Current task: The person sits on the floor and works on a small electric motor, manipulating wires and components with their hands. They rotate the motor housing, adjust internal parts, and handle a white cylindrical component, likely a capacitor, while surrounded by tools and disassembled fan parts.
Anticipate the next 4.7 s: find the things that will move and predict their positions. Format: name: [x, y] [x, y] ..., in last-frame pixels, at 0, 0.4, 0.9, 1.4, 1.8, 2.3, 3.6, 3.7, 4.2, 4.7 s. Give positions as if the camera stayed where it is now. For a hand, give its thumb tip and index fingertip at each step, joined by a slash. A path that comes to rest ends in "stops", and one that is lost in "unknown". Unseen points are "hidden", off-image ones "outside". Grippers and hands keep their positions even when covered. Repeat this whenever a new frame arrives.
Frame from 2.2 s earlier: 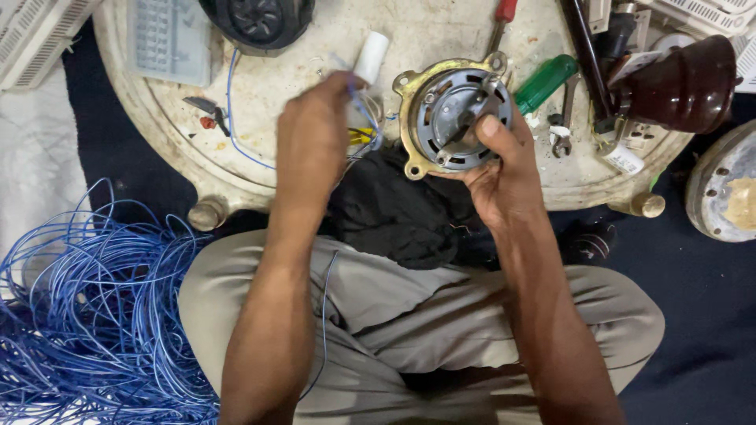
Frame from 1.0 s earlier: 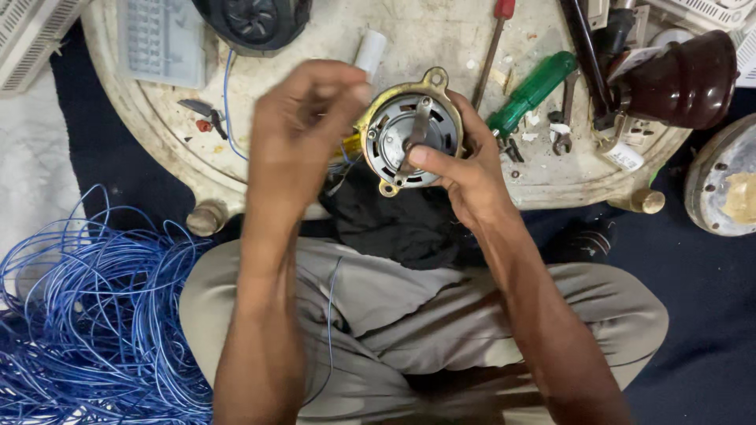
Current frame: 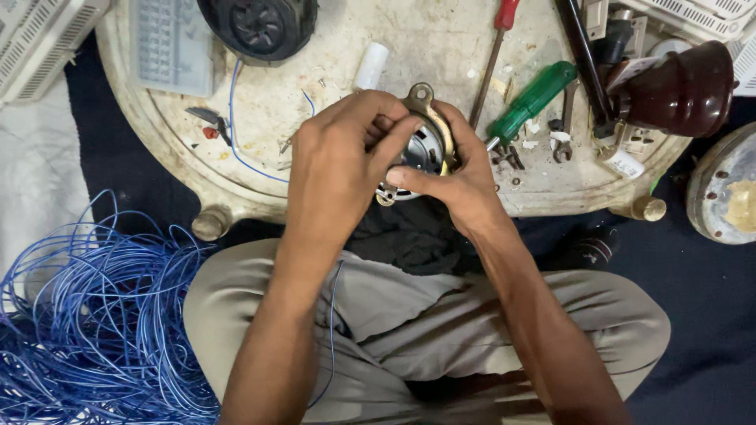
left hand: [414, 123]/[399, 112] [409, 124]/[401, 107] [403, 135]/[401, 108] [405, 138]/[399, 121] [402, 133]/[411, 112] [408, 128]/[414, 94] [407, 128]/[402, 112] [410, 125]/[402, 108] [398, 129]/[393, 113] [404, 137]/[402, 117]

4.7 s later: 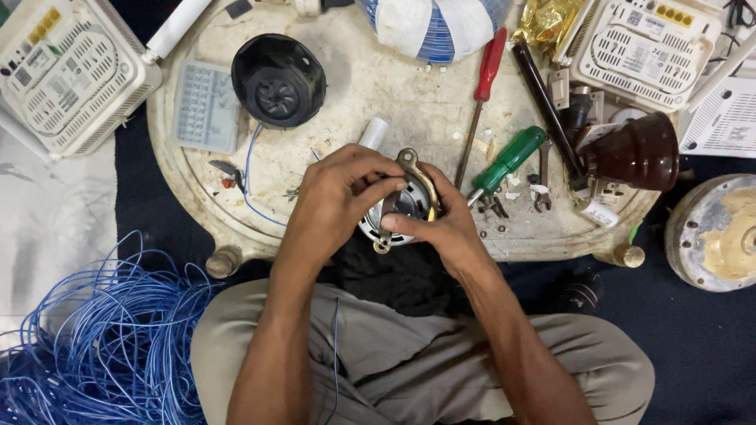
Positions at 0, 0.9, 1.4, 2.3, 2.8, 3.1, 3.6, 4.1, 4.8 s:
left hand: [396, 188]/[394, 173] [396, 185]/[379, 186] [392, 190]/[365, 183] [397, 187]/[378, 188] [396, 189]/[379, 190] [396, 188]/[378, 190] [393, 190]/[394, 170] [397, 185]/[395, 173] [397, 191]/[402, 168]
right hand: [388, 223]/[404, 166] [383, 231]/[405, 169] [381, 238]/[403, 170] [382, 237]/[403, 171] [382, 235]/[404, 169] [383, 236]/[404, 169] [397, 223]/[405, 173] stops

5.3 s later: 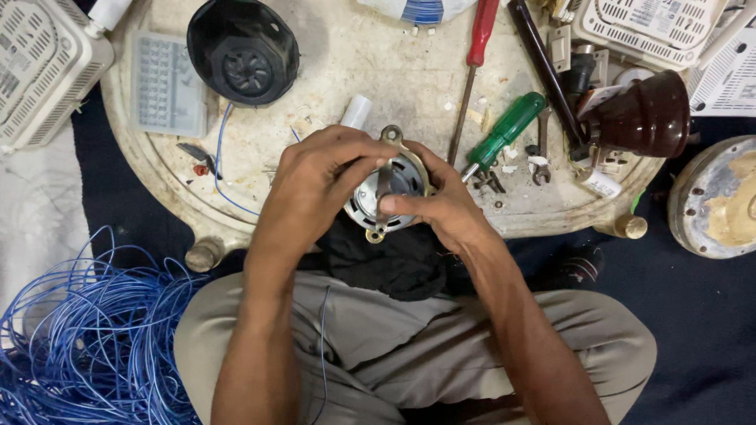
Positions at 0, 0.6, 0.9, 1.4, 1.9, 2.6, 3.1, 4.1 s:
left hand: [384, 160]/[392, 141] [398, 159]/[376, 137] [392, 152]/[368, 152] [379, 137]/[358, 148] [373, 128]/[359, 120] [376, 147]/[380, 134] [387, 154]/[387, 132] [379, 153]/[371, 149]

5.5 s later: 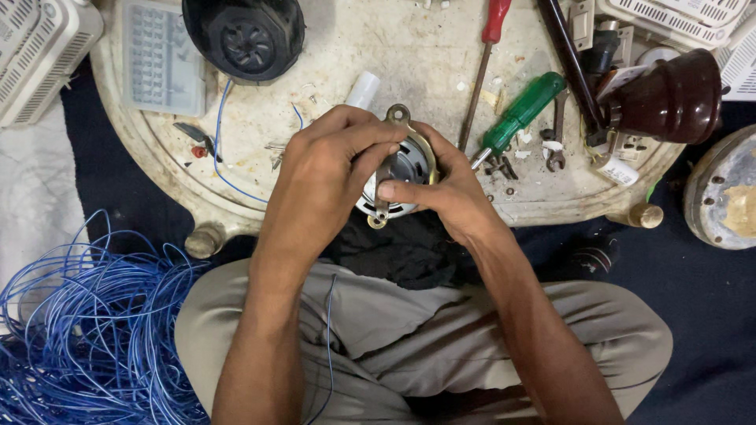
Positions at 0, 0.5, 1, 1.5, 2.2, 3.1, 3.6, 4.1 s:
left hand: [388, 149]/[399, 124] [386, 143]/[389, 122] [383, 141]/[397, 124] [383, 140]/[395, 119] [385, 143]/[391, 119] [384, 151]/[384, 131] [388, 149]/[383, 131] [381, 149]/[390, 129]

